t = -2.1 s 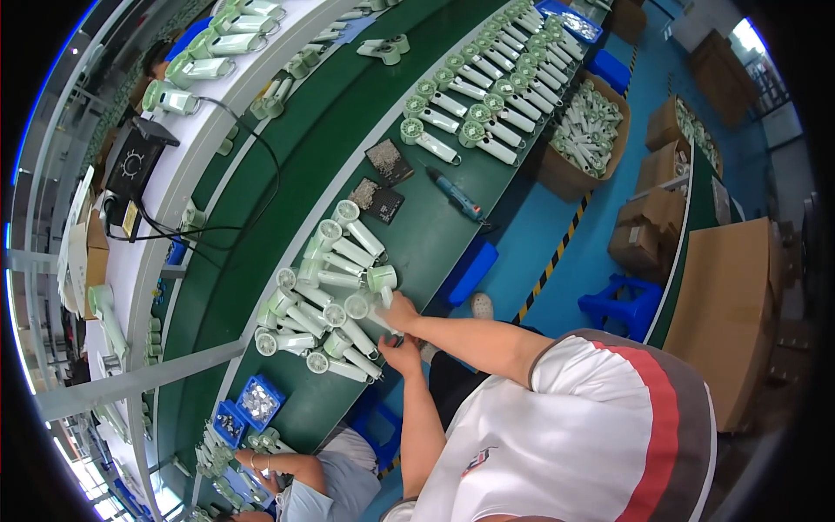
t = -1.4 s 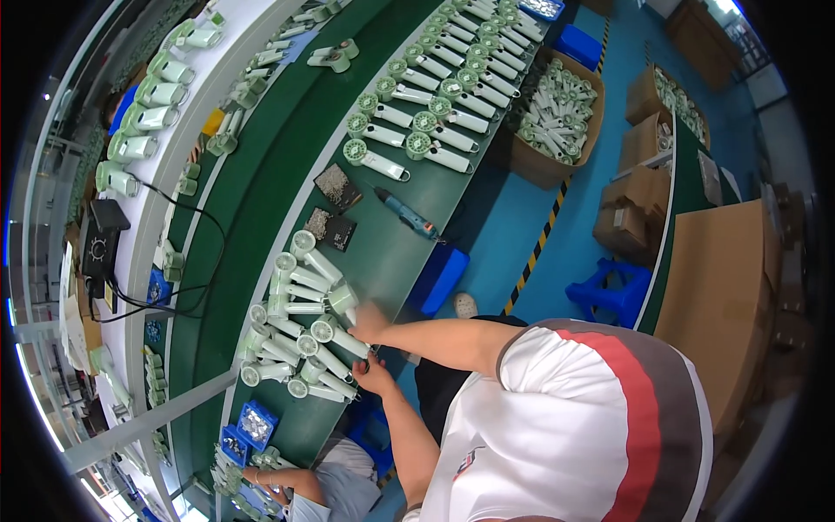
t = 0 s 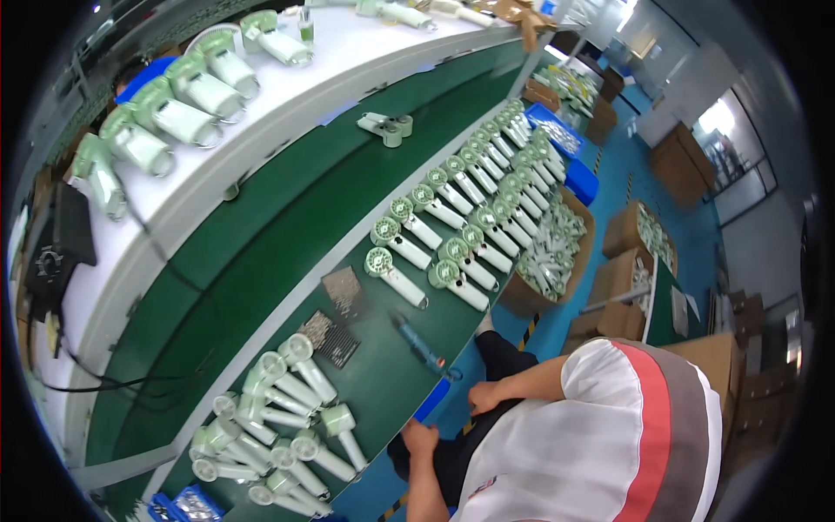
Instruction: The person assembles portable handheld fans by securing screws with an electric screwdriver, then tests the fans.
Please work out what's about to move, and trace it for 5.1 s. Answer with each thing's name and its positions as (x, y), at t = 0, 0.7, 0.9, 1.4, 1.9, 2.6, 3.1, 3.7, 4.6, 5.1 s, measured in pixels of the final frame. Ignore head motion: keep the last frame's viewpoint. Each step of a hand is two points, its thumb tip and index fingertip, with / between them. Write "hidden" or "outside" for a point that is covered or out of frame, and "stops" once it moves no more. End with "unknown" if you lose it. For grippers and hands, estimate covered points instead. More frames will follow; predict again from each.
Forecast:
blue plastic stool: (432, 399) (483, 408) (484, 410) (480, 381) (454, 374) (453, 365) stops
pair of green and white fans: (463, 271) (463, 271) (463, 271) (463, 271) (463, 271) (463, 271) (432, 264) (431, 271) (546, 285) (535, 270)
pair of green and white fans: (489, 236) (489, 236) (489, 236) (489, 236) (489, 236) (489, 236) (469, 230) (485, 232) (559, 206) (554, 193)
left hand: (429, 423)/(412, 414) (424, 365)/(409, 356) (439, 364)/(424, 352) (476, 401)/(467, 386) (464, 380)/(454, 370) (482, 276)/(457, 277) (460, 268)/(433, 279) (457, 279)/(431, 290) (556, 311)/(550, 294) (545, 295)/(537, 278)
right hand: (473, 419)/(477, 408) (470, 376)/(469, 368) (469, 382)/(468, 375) (472, 389)/(469, 383) (451, 356)/(445, 350) (502, 255)/(507, 239) (477, 261)/(479, 249) (491, 265)/(492, 257) (554, 217)/(560, 217) (545, 200)/(545, 200)

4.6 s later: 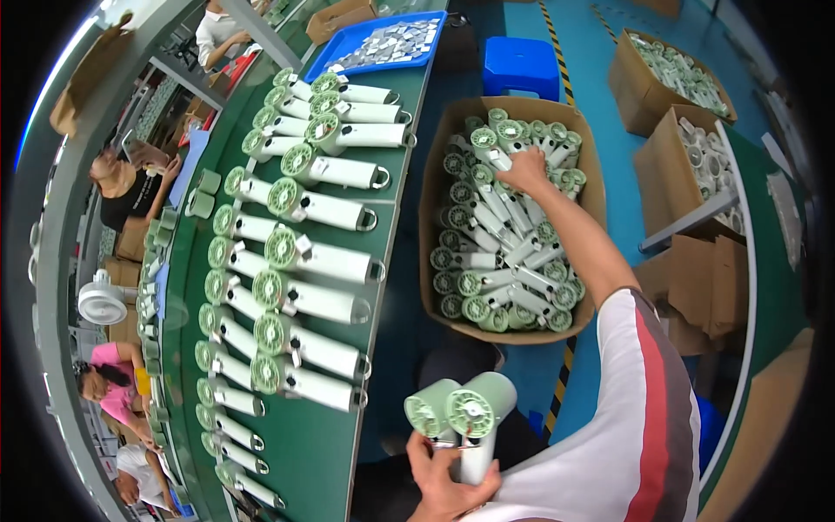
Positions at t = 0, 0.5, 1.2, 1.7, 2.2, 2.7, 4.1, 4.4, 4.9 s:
pair of green and white fans: (459, 420) (462, 356) (508, 292) (518, 322) (526, 331) (550, 141) (520, 116) (535, 117) hidden
pair of green and white fans: (496, 149) (488, 122) hidden hidden hidden hidden hidden hidden hidden
left hand: (493, 465)/(462, 448) (491, 405)/(463, 381) (543, 340)/(517, 328) (550, 381)/(524, 357) (531, 392)/(520, 380) (343, 419)/(333, 412) (342, 457)/(340, 454) (365, 441)/(357, 434) (332, 391)/(320, 393)
right hand: (499, 175)/(512, 162) (480, 145)/(483, 142) (518, 326)/(506, 315) (514, 358)/(496, 338) (521, 358)/(506, 345) (544, 174)/(551, 169) (518, 133)/(544, 124) (531, 133)/(555, 123) (396, 200)/(396, 187)

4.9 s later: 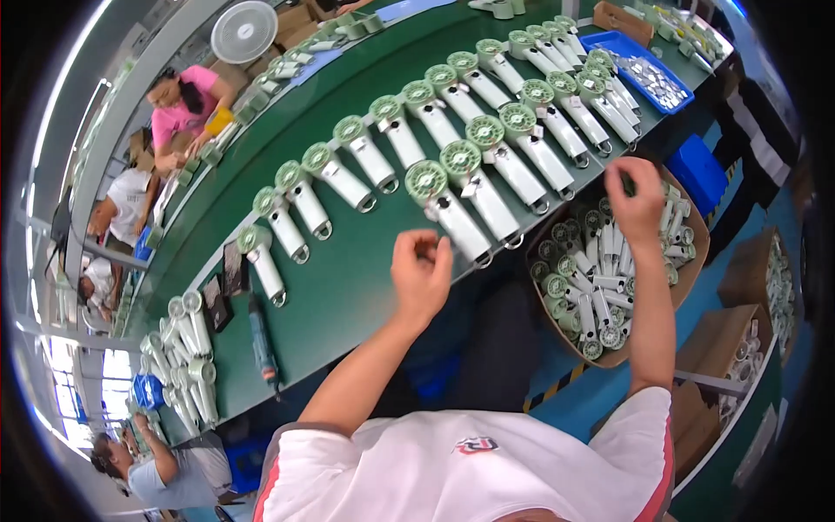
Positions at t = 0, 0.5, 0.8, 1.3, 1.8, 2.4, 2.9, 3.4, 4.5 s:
pair of green and white fans: (270, 243) (259, 236) (273, 233) (276, 214) (274, 220) (291, 204) (606, 294) (619, 246) (654, 272)
pair of green and white fans: (320, 187) (320, 187) (327, 175) (337, 159) (341, 162) (377, 133) (679, 304) (673, 266) (678, 275)
left hand: (445, 241)/(433, 235) (296, 238)/(272, 242) (317, 236)/(296, 245) (326, 209)/(301, 224) (311, 219)/(298, 226) (339, 224)/(304, 230) (590, 335)/(577, 311) (601, 281)/(593, 255) (631, 296)/(630, 274)
right hand: (615, 169)/(620, 163) (348, 200)/(354, 179) (315, 203)/(340, 162) (338, 194)/(359, 166) (333, 197)/(360, 177) (346, 194)/(384, 162) (653, 306)/(666, 313) (666, 251)/(664, 267) (675, 286)/(675, 287)

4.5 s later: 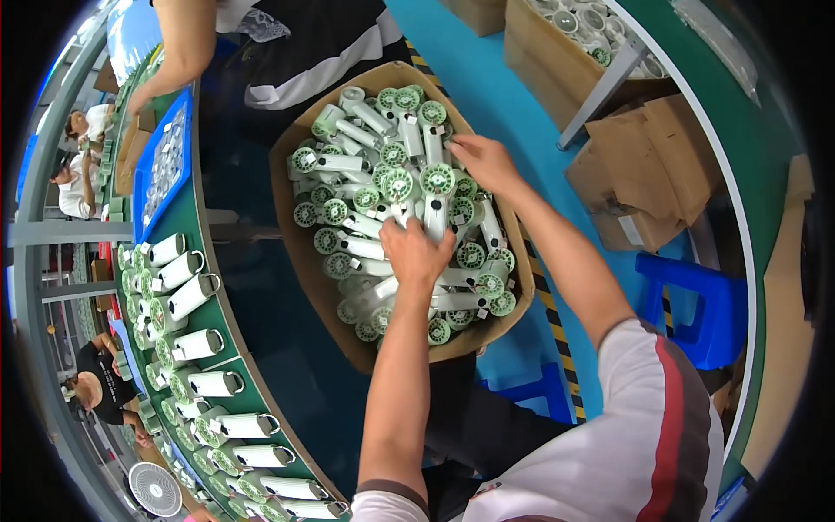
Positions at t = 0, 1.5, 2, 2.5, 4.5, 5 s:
pair of green and white fans: (294, 497) (294, 497) (276, 474) (274, 476) (283, 491) (292, 500)
pair of green and white fans: (250, 441) (250, 441) (240, 419) (237, 413) (442, 199) (470, 213)
left hand: (447, 232)/(417, 226) (388, 465)/(362, 472) (290, 447)/(278, 479) (292, 455)/(294, 477) (306, 471)/(300, 487) (336, 495)/(314, 503)
right hand: (451, 147)/(454, 138) (399, 390)/(393, 386) (275, 446)/(243, 397) (274, 437)/(260, 405) (450, 194)/(462, 193) (495, 221)/(493, 226)

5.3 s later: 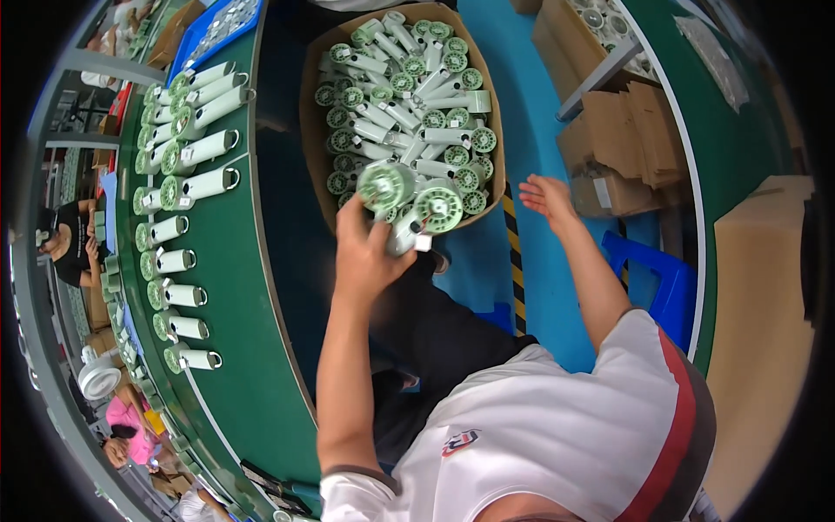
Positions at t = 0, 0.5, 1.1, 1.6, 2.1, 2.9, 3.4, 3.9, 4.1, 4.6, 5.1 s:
pair of green and white fans: (407, 209) (435, 200) (440, 204) hidden hidden hidden hidden hidden hidden hidden hidden
pair of green and white fans: (185, 342) (185, 342) (185, 342) (185, 342) (184, 334) (179, 340) (179, 337) (179, 338) (171, 326) (391, 192) (463, 154)
pair of green and white fans: (171, 278) (171, 278) (171, 278) (171, 278) (168, 277) (191, 260) (360, 165) (342, 172) (347, 170) (348, 152) (348, 152)
left hand: (407, 248)/(387, 221) (410, 222)/(414, 196) (423, 204)/(427, 193) (391, 227)/(383, 230) (200, 305)/(192, 346) (195, 320)/(195, 351) (194, 321)/(197, 347) (194, 324)/(197, 350) (193, 318)/(201, 341) (377, 235)/(363, 205) (439, 182)/(435, 158)
right hand: (531, 175)/(526, 179) (530, 232)/(528, 237) (532, 242)/(531, 244) (385, 176)/(385, 174) (186, 301)/(180, 268) (254, 269)/(226, 224) (397, 182)/(385, 158) (368, 187)/(360, 166) (369, 179)/(362, 156) (492, 222)/(492, 211) (527, 300)/(526, 293)

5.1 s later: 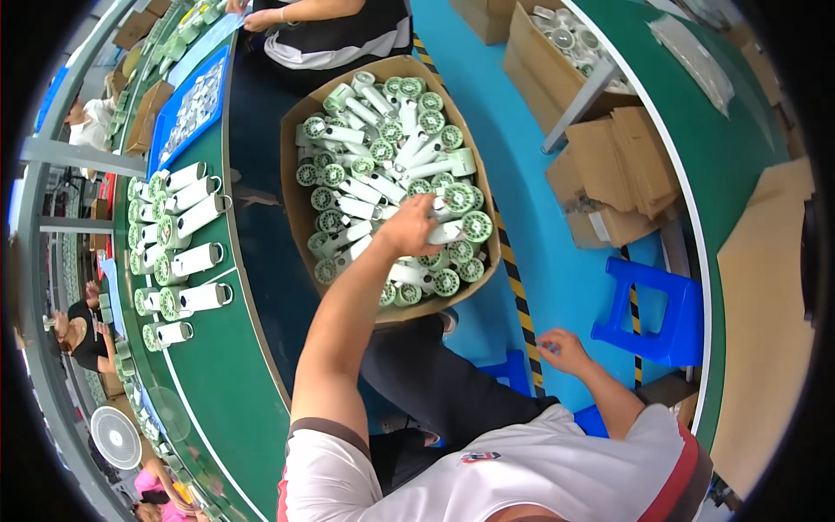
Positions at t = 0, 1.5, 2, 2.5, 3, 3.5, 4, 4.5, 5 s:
pair of green and white fans: (192, 211) (192, 211) (188, 198) (182, 195) (163, 193) (360, 81) (394, 80) (360, 96) hidden
left hand: (433, 249)/(426, 224) (224, 303)/(226, 308) (221, 298)/(231, 307) (217, 298)/(229, 306) (218, 298)/(230, 307) (216, 307)/(228, 318) (225, 329)/(228, 335) (234, 317)/(236, 326) (224, 319)/(227, 321)
right hand: (537, 349)/(536, 342) (191, 211)/(174, 197) (218, 215)/(189, 179) (213, 211)/(180, 180) (196, 197)/(160, 159) (374, 113)/(365, 64) (386, 103)/(408, 68) (354, 100)/(369, 84) (217, 297)/(189, 237)

